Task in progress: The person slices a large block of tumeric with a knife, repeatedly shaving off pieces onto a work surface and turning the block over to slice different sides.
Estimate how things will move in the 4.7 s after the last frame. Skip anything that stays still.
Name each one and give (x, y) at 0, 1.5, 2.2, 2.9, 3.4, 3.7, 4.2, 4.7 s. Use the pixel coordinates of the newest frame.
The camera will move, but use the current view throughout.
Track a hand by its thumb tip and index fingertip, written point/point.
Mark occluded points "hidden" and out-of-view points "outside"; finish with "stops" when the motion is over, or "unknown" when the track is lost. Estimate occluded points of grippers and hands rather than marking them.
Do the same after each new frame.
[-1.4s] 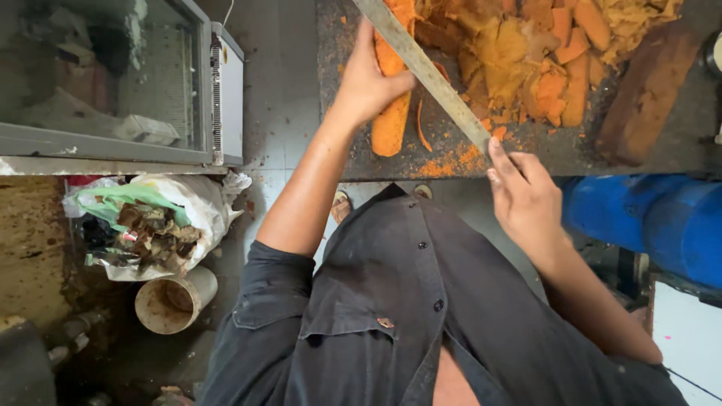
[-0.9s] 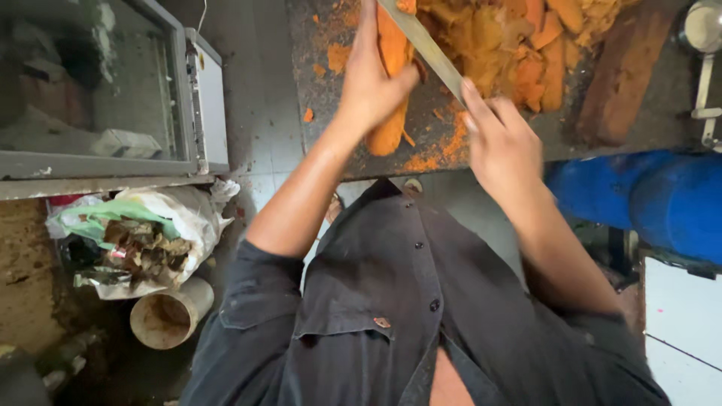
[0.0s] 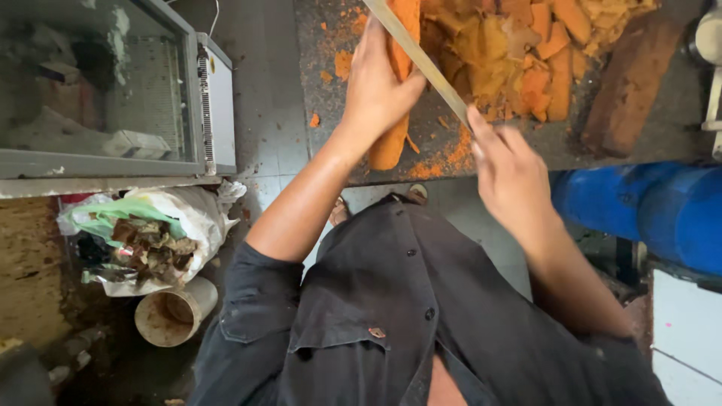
round orange slab (turmeric block): (400, 68) (366, 77) (377, 48) (392, 61) (391, 57) (389, 61) (390, 74) (384, 79)
long metal knife: (420, 59) (398, 26) (406, 35) (420, 35) (425, 39) (418, 43) (423, 32) (411, 55)
left hand: (419, 71)/outside (347, 38)/(374, 18) (405, 63)/outside (406, 71)/outside (404, 69)/outside (403, 68)/outside (397, 85)/(378, 19) (398, 87)/(374, 21)
right hand: (471, 133)/(467, 94) (400, 68)/(398, 49) (446, 110)/(451, 70) (447, 110)/(452, 71) (448, 112)/(453, 73) (446, 116)/(450, 77) (444, 102)/(446, 63) (468, 134)/(465, 97)

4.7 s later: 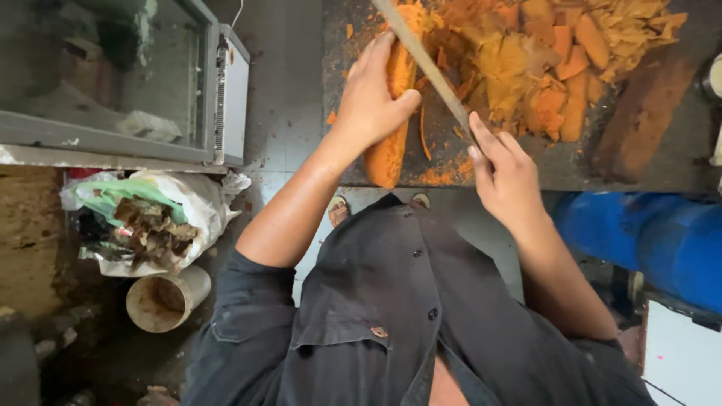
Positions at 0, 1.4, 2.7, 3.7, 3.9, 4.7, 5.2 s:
round orange slab (turmeric block): (398, 86) (323, 120) (390, 116) (376, 121) (390, 121) (385, 123) (397, 127)
long metal knife: (426, 64) (469, 53) stops
left hand: (411, 95)/(393, 29) (298, 101)/(300, 81) (382, 117)/(355, 86) (353, 129)/(320, 106) (372, 103)/(351, 74) (372, 138)/(329, 114) (444, 144)/(429, 99)
right hand: (475, 146)/(475, 110) (435, 96)/(450, 65) (443, 111)/(446, 88) (424, 79)/(420, 61) (433, 116)/(444, 95) (433, 75)/(424, 56) (444, 81)/(437, 60)

